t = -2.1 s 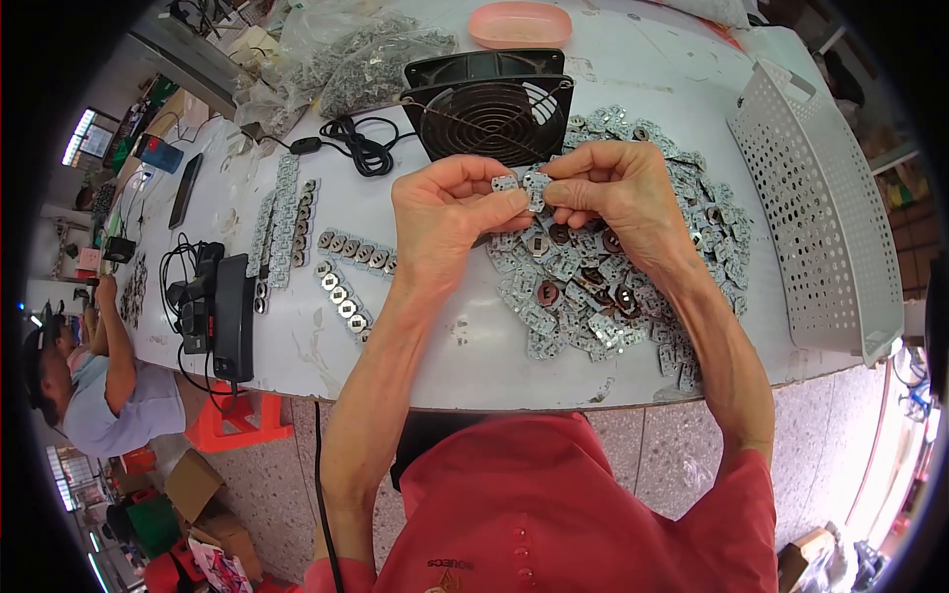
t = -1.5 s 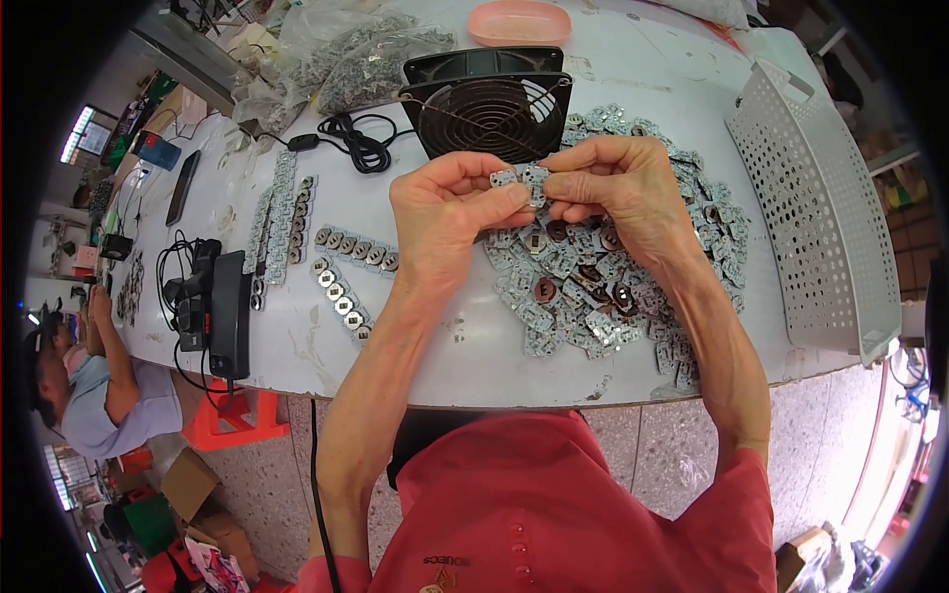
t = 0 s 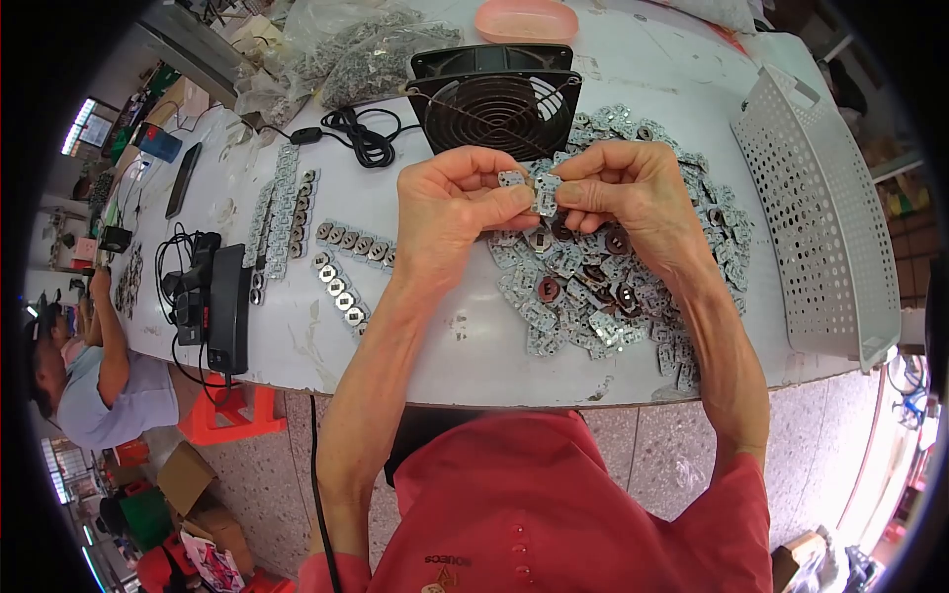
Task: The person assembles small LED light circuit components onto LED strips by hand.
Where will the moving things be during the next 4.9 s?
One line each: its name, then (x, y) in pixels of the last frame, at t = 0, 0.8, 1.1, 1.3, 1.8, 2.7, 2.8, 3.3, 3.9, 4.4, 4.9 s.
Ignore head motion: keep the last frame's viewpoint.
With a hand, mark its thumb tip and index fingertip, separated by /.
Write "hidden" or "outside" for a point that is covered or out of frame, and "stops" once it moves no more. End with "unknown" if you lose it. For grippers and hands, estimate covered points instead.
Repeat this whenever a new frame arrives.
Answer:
small LED circuit board with coin cell holder: (546, 193) (550, 182) (556, 183) (558, 193) (613, 143) (644, 130) stops
small LED circuit board with coin cell holder: (512, 181) (519, 188) (525, 189) (531, 201) (551, 190) (544, 199) (546, 200) (542, 198) (523, 187) stops
left hand: (527, 192)/(522, 170) (535, 205)/(536, 178) (539, 209)/(543, 176) (546, 219)/(551, 170) (553, 211)/(567, 168) (537, 203)/(544, 175) (538, 204)/(545, 176) (525, 188)/(538, 165) (505, 178)/(515, 162) stops
right hand: (563, 189)/(558, 178) (568, 181)/(561, 173) (574, 182)/(568, 172) (578, 189)/(573, 177) (624, 144)/(619, 135) (560, 204)/(557, 196) (561, 199)/(557, 189) (560, 192)/(555, 185) (535, 180)/(533, 172) stops

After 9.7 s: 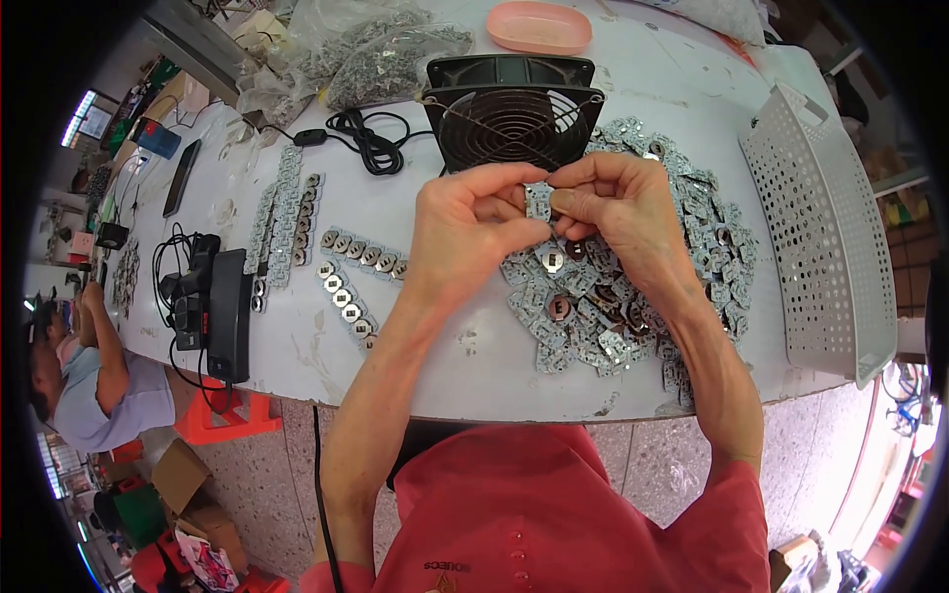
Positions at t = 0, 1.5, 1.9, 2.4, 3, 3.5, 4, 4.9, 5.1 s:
left hand: (540, 222)/(543, 184) (533, 235)/(540, 185) (536, 226)/(542, 176) (523, 201)/(527, 188) (523, 200)/(525, 189) unknown

